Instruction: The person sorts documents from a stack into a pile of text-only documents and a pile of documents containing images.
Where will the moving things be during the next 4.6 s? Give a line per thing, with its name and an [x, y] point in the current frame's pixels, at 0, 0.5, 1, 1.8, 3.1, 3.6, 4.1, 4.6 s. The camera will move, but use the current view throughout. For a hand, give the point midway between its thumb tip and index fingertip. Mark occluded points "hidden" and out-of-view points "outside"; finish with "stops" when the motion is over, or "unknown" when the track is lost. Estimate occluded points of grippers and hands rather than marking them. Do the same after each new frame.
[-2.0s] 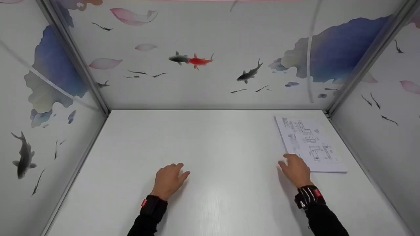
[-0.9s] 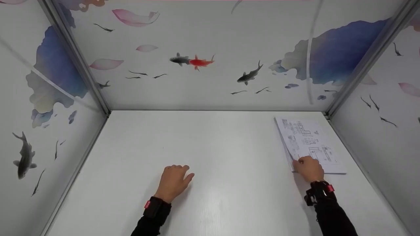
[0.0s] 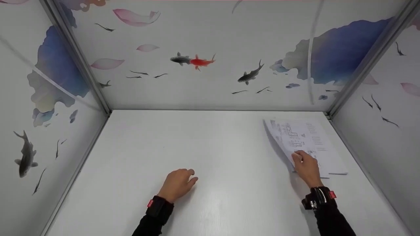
technical drawing sheet: [293, 144] [282, 139] [252, 127] [216, 140] [214, 139] [215, 137] [200, 143] [187, 146]
left hand: [199, 177] [213, 176] [228, 171] [223, 147] [200, 146] [199, 154] [184, 154] [170, 155]
right hand: [294, 154] [283, 148] [268, 149] [226, 167] [241, 147] [235, 146] [219, 160] [215, 163]

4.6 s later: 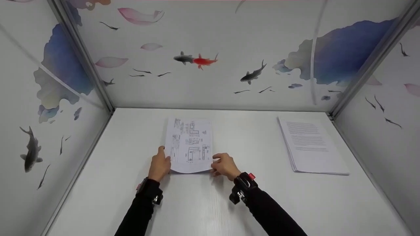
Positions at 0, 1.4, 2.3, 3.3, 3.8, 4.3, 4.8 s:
left hand: [172, 153] [167, 161] [192, 164] [213, 161] stops
right hand: [216, 161] [214, 164] [238, 159] [295, 154] [296, 160] [297, 160] [301, 160]

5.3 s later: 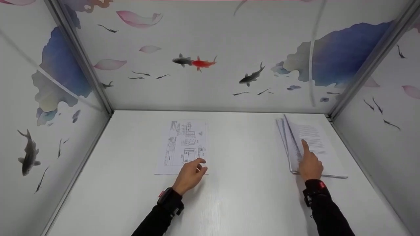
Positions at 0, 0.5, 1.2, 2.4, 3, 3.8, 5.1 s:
text-only document: [311, 145] [310, 146] [311, 146] [275, 129] [232, 130] [223, 135] [239, 135]
left hand: [210, 166] [211, 166] [212, 167] [228, 166] [234, 147] [224, 144] [225, 154]
right hand: [305, 150] [297, 155] [300, 159] [277, 148] [244, 154] [224, 165] [267, 139]

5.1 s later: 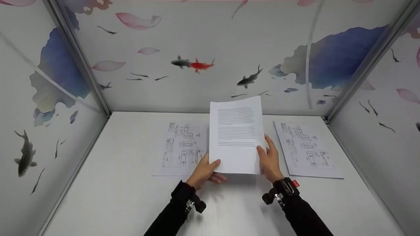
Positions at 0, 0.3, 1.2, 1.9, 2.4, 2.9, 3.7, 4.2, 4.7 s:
text-only document: [236, 136] [239, 142] [237, 145] [238, 147] [237, 148] [238, 151] stops
left hand: [222, 156] [224, 161] [219, 167] [215, 165] [218, 168] [218, 168] [227, 168] [228, 169] [230, 172]
right hand: [264, 141] [265, 145] [263, 153] [264, 156] [261, 161] [263, 158] [292, 163] [294, 159] [304, 157]

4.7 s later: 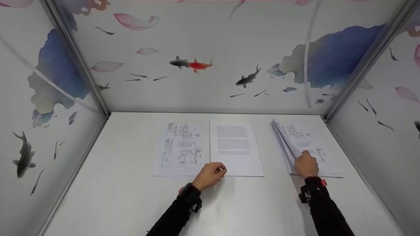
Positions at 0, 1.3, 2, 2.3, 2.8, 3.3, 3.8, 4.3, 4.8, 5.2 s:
technical drawing sheet: [304, 144] [296, 142] [264, 125] [246, 125] [219, 130] [216, 132] [210, 132] [207, 130] [199, 131] [197, 124]
left hand: [230, 171] [234, 174] [235, 170] [232, 154] [225, 145] [217, 143] [204, 140] [198, 139] [187, 138] [184, 144]
right hand: [303, 156] [294, 153] [266, 147] [250, 150] [228, 159] [222, 160] [223, 157] [238, 146] [230, 143] [226, 142]

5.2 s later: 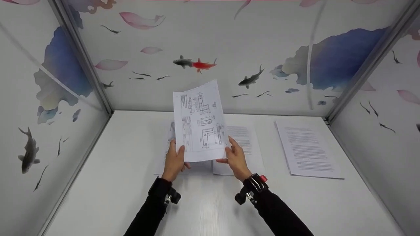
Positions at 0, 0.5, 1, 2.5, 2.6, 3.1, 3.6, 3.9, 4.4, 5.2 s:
technical drawing sheet: [200, 123] [188, 134] [183, 139] [183, 145] stops
left hand: [187, 143] [170, 148] [164, 151] [161, 161] [162, 162] [161, 165] [160, 165] [159, 165] [162, 163] [189, 159]
right hand: [229, 142] [214, 151] [210, 158] [211, 163] [211, 164] [211, 163] [209, 163] [210, 163] [214, 161] [251, 153]

